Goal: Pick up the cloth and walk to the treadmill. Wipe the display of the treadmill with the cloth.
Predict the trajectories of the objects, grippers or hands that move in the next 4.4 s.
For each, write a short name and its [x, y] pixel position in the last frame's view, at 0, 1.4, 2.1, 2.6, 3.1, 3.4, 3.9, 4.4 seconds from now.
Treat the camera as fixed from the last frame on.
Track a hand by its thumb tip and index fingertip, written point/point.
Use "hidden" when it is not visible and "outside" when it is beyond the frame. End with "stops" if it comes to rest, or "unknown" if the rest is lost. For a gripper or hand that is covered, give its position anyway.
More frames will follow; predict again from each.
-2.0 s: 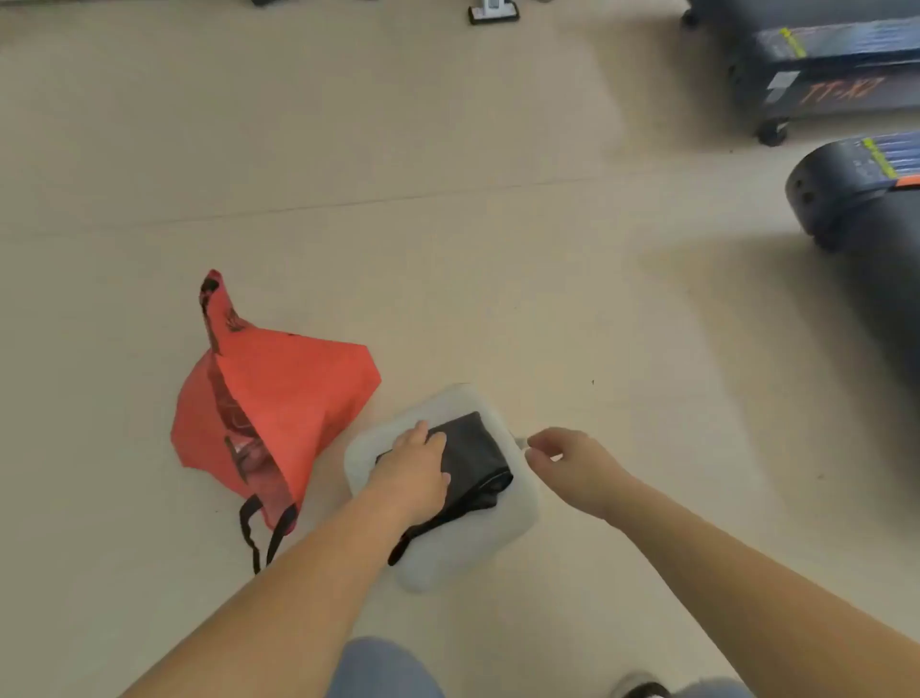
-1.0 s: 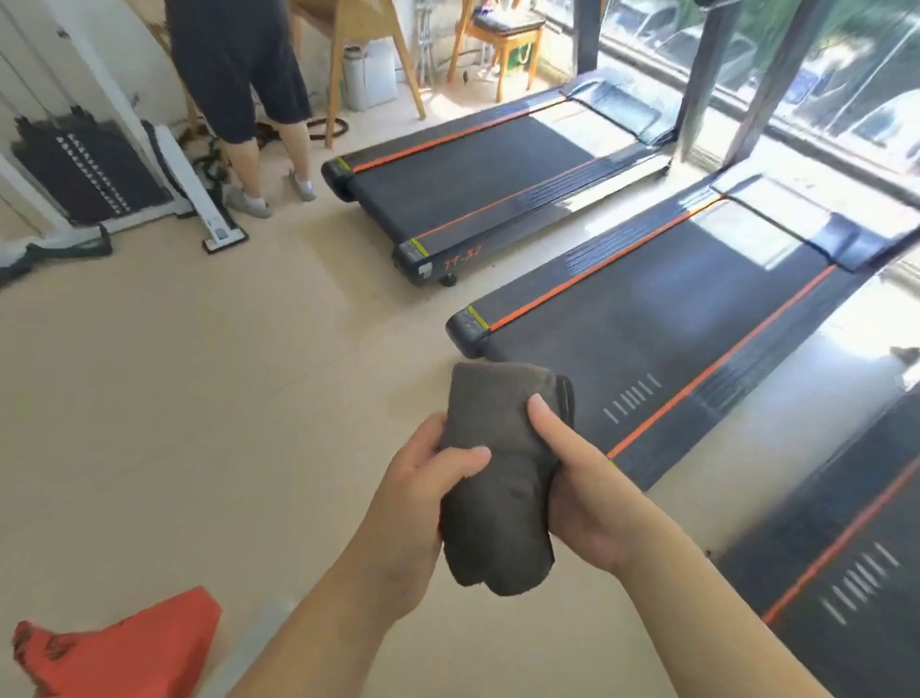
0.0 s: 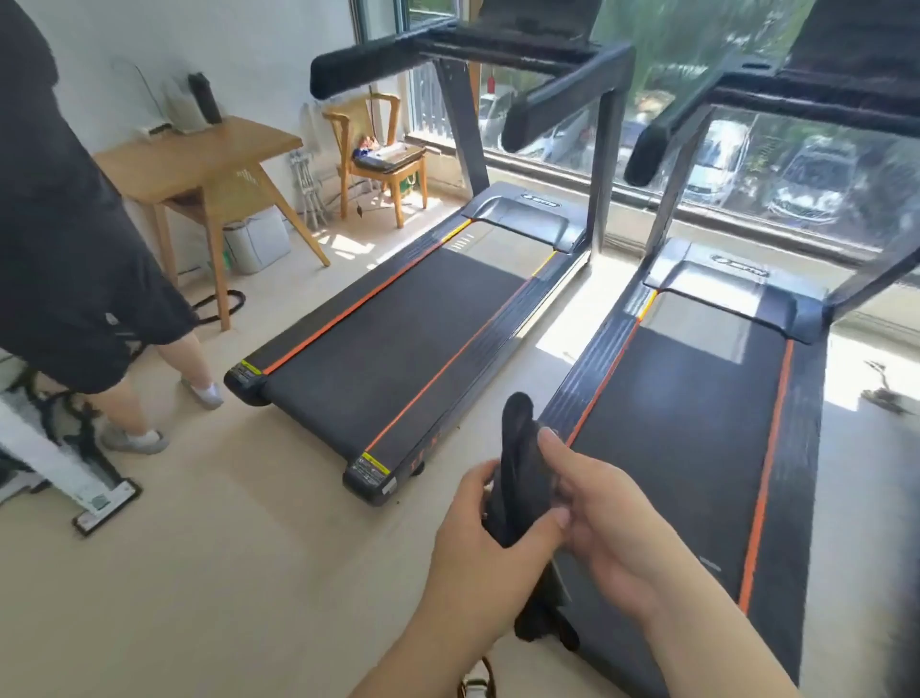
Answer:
dark gray cleaning cloth: [528, 511] [418, 177] [424, 87] outside outside outside outside outside
left hand: [562, 518]/[527, 467] [422, 164]/[429, 165] [416, 77]/[426, 83] outside outside outside outside outside
right hand: [537, 434]/[513, 463] [449, 147]/[433, 157] [437, 74]/[436, 80] outside outside outside outside outside

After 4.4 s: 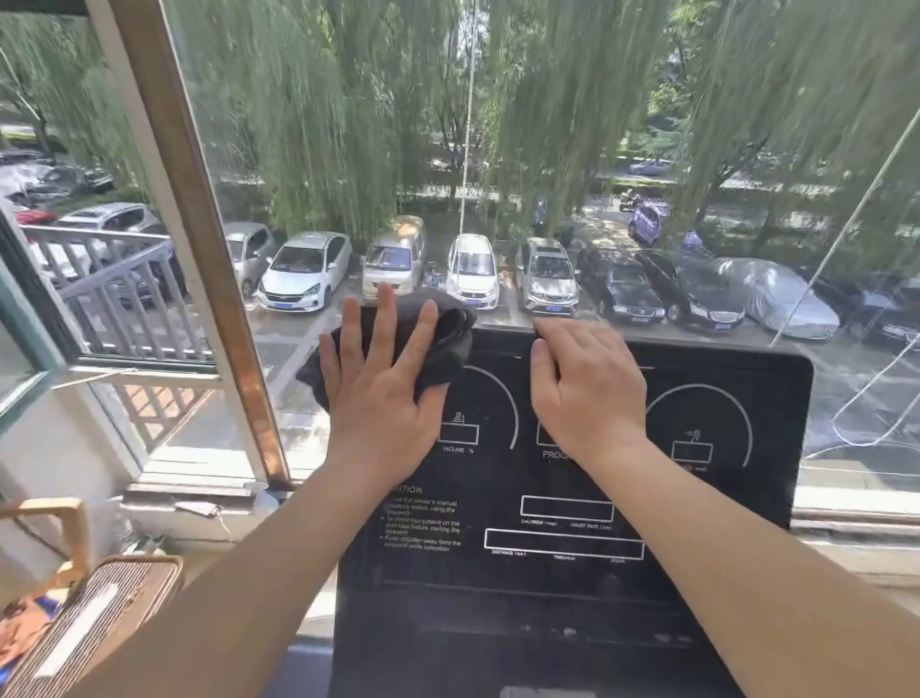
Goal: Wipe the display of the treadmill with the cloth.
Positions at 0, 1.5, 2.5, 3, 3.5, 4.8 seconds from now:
dark gray cleaning cloth: [391, 350] [406, 443] [449, 371] [456, 398] [492, 369] [644, 453]
left hand: [439, 375]/[426, 308] [448, 500]/[446, 417] [466, 426]/[496, 344] [446, 454]/[498, 385] [519, 423]/[547, 340] [611, 488]/[687, 456]
right hand: [545, 343]/[539, 328] [544, 350]/[543, 329] [539, 336]/[535, 327] [543, 341]/[533, 315] [629, 335]/[612, 349] [804, 337]/[740, 347]

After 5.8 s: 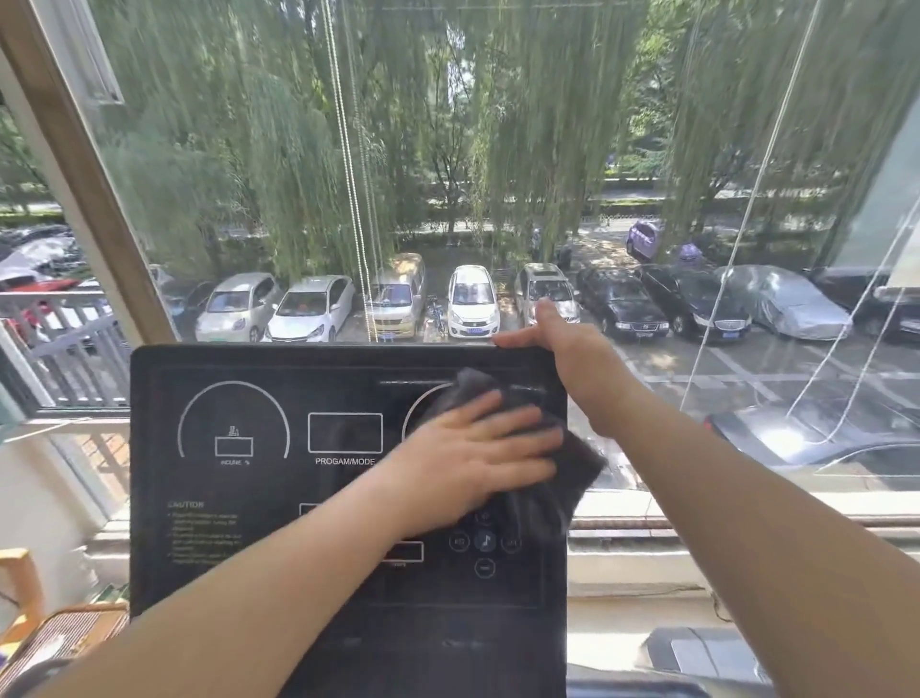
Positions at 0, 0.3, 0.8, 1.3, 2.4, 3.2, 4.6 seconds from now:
dark gray cleaning cloth: [510, 449] [495, 454] [444, 416] [441, 422] [487, 635] [469, 652] [429, 643]
left hand: [486, 471]/[542, 453] [492, 500]/[536, 439] [453, 473]/[485, 414] [448, 464]/[480, 418] [489, 679]/[522, 651] outside/[491, 658] outside/[451, 653]
right hand: [542, 296]/[497, 340] [528, 308]/[494, 343] [509, 337]/[498, 355] [504, 366]/[494, 337] [565, 564]/[525, 577] [573, 566]/[566, 555] [570, 579]/[553, 575]

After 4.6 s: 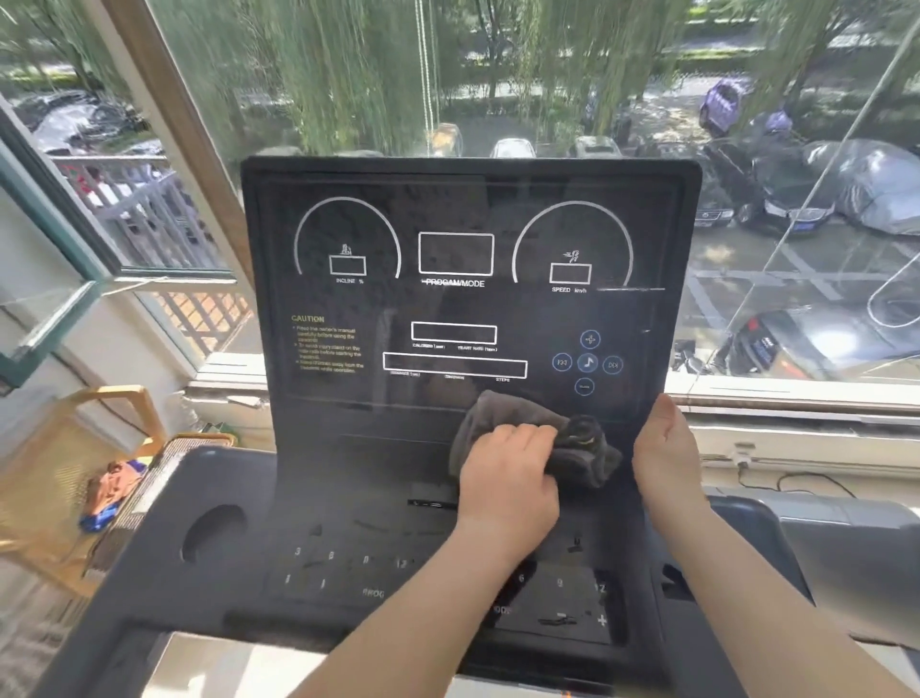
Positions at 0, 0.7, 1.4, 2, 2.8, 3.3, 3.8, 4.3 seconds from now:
dark gray cleaning cloth: [532, 440] [385, 432] [325, 321] [468, 380] [475, 417] [439, 394] [314, 428] [301, 567]
left hand: [543, 482]/[550, 451] [399, 468]/[412, 436] [336, 368]/[327, 316] [450, 425]/[472, 370] [443, 424]/[482, 412] [416, 421]/[447, 384] [299, 451]/[320, 415] [298, 566]/[317, 524]
right hand: [665, 400]/[641, 402] [457, 456]/[436, 449] [438, 207]/[444, 166] [484, 177]/[489, 144] [494, 188]/[491, 145] [467, 222]/[480, 191] [386, 421]/[367, 413] [372, 539]/[344, 536]

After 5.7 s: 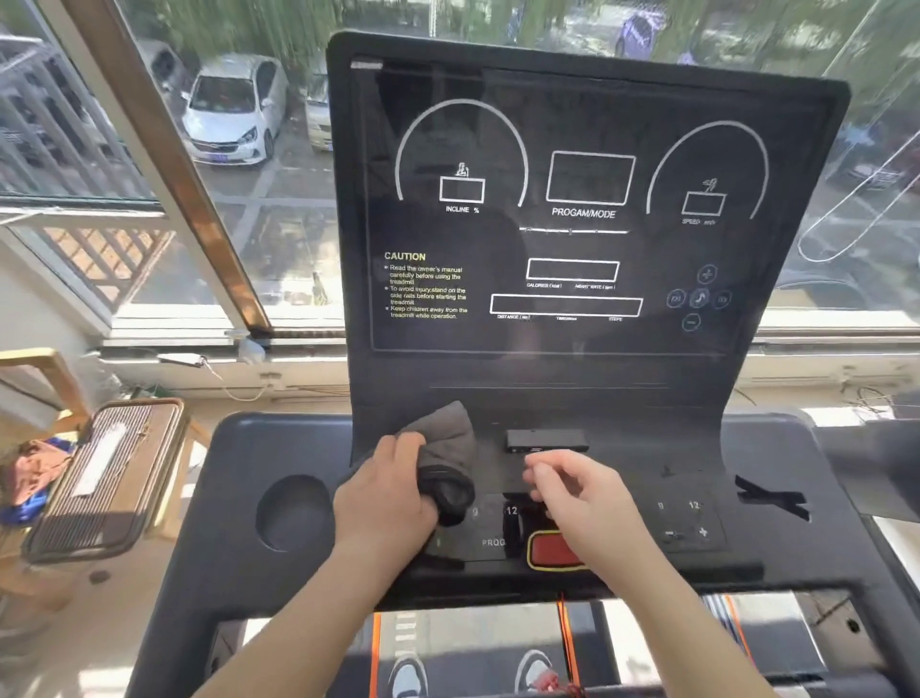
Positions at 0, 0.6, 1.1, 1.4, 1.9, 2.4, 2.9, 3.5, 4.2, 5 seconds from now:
dark gray cleaning cloth: [431, 463] [568, 441] [557, 447] [697, 478] [718, 500] [685, 483] [689, 470] [721, 508] [703, 514] [481, 505]
left hand: [423, 479]/[420, 438] [570, 441]/[583, 416] [561, 439]/[568, 411] [708, 486]/[720, 458] [714, 497]/[723, 456] [691, 495]/[697, 440] [725, 495]/[699, 459] [741, 533]/[732, 510] [693, 513]/[702, 491] [479, 506]/[482, 492]
right hand: [542, 470]/[524, 466] [724, 413]/[737, 390] [752, 413]/[714, 413] [766, 417]/[734, 415] [754, 421]/[724, 421] [747, 429]/[719, 423] [747, 431]/[714, 432] [736, 437]/[715, 415] [721, 441]/[708, 419] [637, 460]/[632, 441]

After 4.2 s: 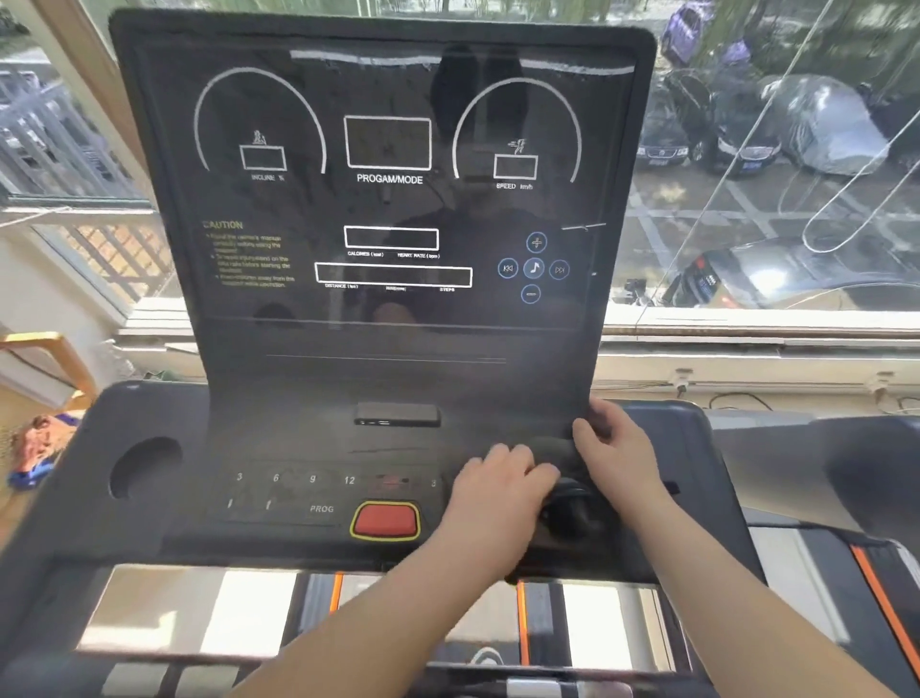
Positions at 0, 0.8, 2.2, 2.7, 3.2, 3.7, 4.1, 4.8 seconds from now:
dark gray cleaning cloth: [543, 495] [311, 472] [246, 519] [224, 475] [248, 420] [245, 446] [222, 460] [215, 440]
left hand: [533, 494]/[548, 471] [306, 472]/[317, 459] [244, 513]/[255, 519] [167, 455]/[173, 443] [152, 474]/[143, 501] [162, 479]/[150, 502] [162, 477]/[151, 501] [144, 483]/[170, 472]
right hand: [581, 422]/[578, 400] [472, 435]/[477, 417] [312, 444]/[284, 444] [231, 472]/[247, 434] [207, 442]/[244, 390] [226, 486]/[245, 465] [195, 498]/[222, 479] [188, 475]/[216, 460]

